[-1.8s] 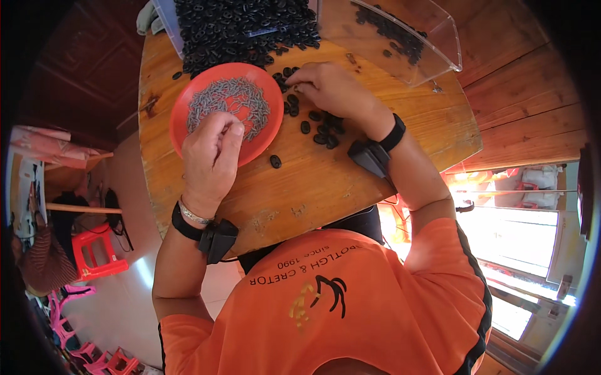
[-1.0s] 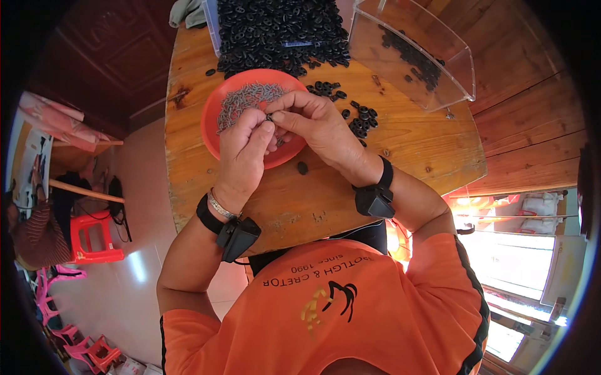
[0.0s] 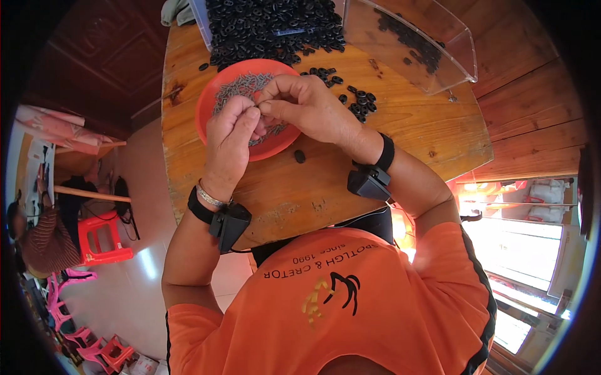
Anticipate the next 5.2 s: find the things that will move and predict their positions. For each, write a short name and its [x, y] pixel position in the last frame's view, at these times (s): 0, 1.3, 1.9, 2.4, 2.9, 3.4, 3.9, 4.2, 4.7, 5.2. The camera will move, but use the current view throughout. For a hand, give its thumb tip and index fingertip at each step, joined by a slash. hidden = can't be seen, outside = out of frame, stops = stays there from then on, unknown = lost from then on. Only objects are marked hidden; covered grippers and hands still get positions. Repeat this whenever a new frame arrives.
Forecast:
black oval plastic shell: [300, 157] [300, 157] [300, 157] [300, 157] [300, 157] [300, 157] [300, 144] [300, 137] [300, 124] [266, 98]
tiny metal spring: hidden hidden [265, 95] [263, 106] [258, 107] [259, 104] hidden hidden hidden hidden
left hand: [253, 108]/[259, 111] [230, 94]/[238, 97] [253, 109]/[257, 113] [257, 114]/[257, 114] [254, 112]/[255, 114] [254, 110]/[257, 113] [245, 104]/[248, 105] [246, 105]/[249, 107] [242, 103]/[246, 106] [250, 109]/[256, 112]
right hand: [263, 107]/[261, 110] [280, 94]/[274, 88] [272, 97]/[265, 90] [269, 108]/[262, 103] [266, 108]/[259, 102] [266, 102]/[260, 96] [315, 161]/[299, 152] [309, 165]/[311, 157] [306, 127]/[294, 115] [277, 94]/[263, 91]

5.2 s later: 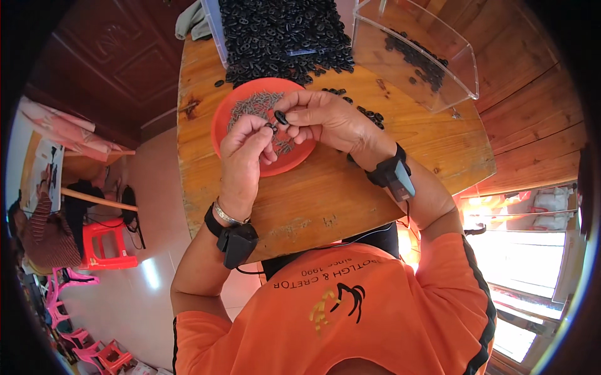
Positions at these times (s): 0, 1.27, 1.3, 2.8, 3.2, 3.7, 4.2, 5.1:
black oval plastic shell: [281, 117] [279, 122] [279, 123] [273, 130] [274, 134] [269, 148] [263, 162] [269, 138]
left hand: [266, 127]/[271, 130] [271, 135]/[273, 140] [271, 135]/[273, 140] [266, 140]/[262, 130] [270, 146]/[262, 127] [269, 157]/[258, 143] [261, 177]/[249, 147] [259, 143]/[260, 137]
right hand: [291, 114]/[277, 110] [289, 123]/[277, 116] [289, 124]/[276, 116] [282, 144]/[266, 123] [280, 150]/[263, 127] [278, 162]/[260, 143] [273, 174]/[260, 154] [280, 145]/[265, 136]

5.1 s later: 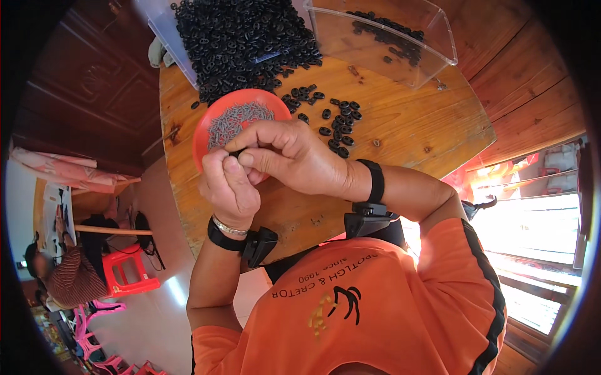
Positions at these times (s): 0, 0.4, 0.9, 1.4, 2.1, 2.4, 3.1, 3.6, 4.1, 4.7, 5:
small black plastic insert: hidden hidden hidden hidden hidden [288, 103] [249, 137] [244, 137] [245, 139] [237, 139] [233, 140]
left hand: [229, 160]/[232, 153] [248, 144]/[247, 140] [256, 145]/[251, 146] [268, 148]/[263, 151] [263, 147]/[258, 150] [258, 146]/[255, 147] [245, 141]/[251, 144] [238, 138]/[248, 141] [242, 142]/[247, 148] [231, 136]/[249, 140] [222, 136]/[237, 145]
right hand: [244, 159]/[230, 154] outside [314, 85]/[310, 79] [319, 90]/[316, 89] [301, 109]/[301, 105] [289, 102]/[292, 100] [255, 142]/[252, 137] [258, 145]/[251, 139] [254, 143]/[250, 137] [242, 134]/[240, 128] [239, 139]/[233, 132]

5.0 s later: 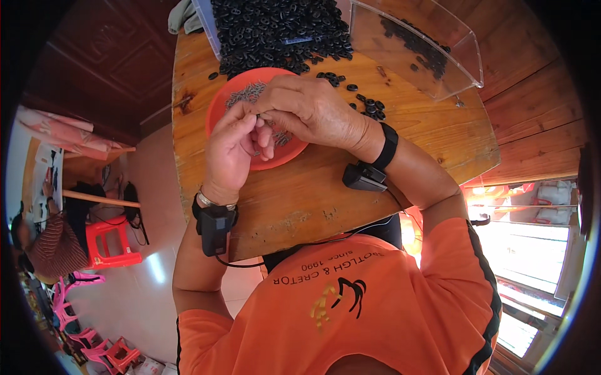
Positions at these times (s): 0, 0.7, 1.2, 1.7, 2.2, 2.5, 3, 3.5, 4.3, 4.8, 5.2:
small black plastic insert: [258, 116] [244, 109] [256, 114] [263, 121] [264, 121] [264, 121] [262, 118] [265, 120] [265, 121] [262, 119] [259, 118]
left hand: [247, 111]/[261, 123] [242, 113]/[246, 120] [253, 116]/[256, 126] [261, 124]/[259, 130] [262, 124]/[262, 130] [262, 125]/[260, 129] [261, 124]/[259, 127] [263, 125]/[261, 129] [265, 126]/[264, 131] [259, 123]/[264, 128] [257, 122]/[261, 128]
right hand: [266, 117]/[262, 108] [281, 131]/[281, 128] [272, 107]/[273, 108] [276, 114]/[278, 111] [274, 115]/[278, 112] [277, 115]/[278, 111] [277, 114]/[279, 111] [277, 115]/[279, 112] [273, 120]/[275, 114] [304, 66]/[299, 62] [324, 75]/[318, 68]

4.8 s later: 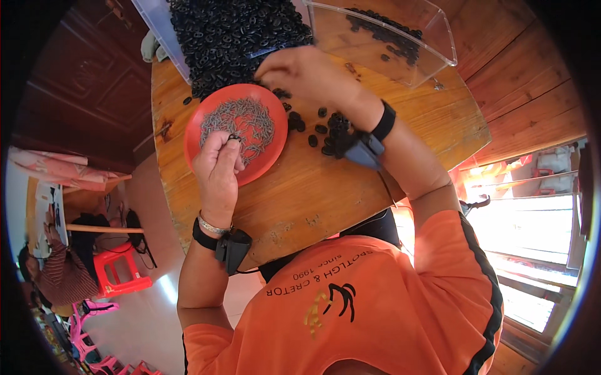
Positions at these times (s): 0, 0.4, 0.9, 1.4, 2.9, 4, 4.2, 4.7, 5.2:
black oval plastic shell: hidden hidden [270, 74] [242, 113] [230, 133] [232, 136] [236, 135] [235, 136] [240, 142]
right hand: [266, 80]/[262, 76] [294, 82]/[288, 76] [274, 72]/[271, 69] [250, 106]/[240, 104] [237, 142]/[226, 128] [240, 152]/[229, 134] [243, 149]/[233, 133] [239, 149]/[231, 134] [242, 150]/[230, 139]

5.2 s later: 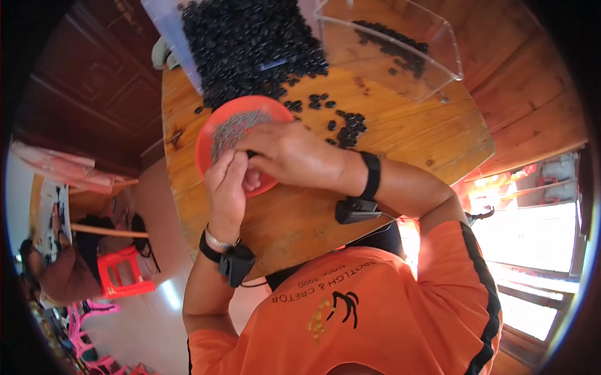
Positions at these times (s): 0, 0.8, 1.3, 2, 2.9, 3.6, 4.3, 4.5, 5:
small black plastic insert: hidden hidden hidden hidden [243, 146] [216, 142] stops
left hand: [240, 152]/[253, 163] [242, 154]/[256, 155] [246, 156]/[258, 158] [251, 156]/[261, 158] [241, 150]/[245, 157] [213, 144]/[223, 147] stops
right hand: [253, 162]/[242, 151] [325, 27]/[322, 14] [319, 59]/[315, 55] [325, 94]/[323, 89] [255, 143]/[252, 139] [254, 153]/[250, 143] [256, 163]/[251, 157] [254, 174]/[250, 167] [251, 169]/[246, 163]

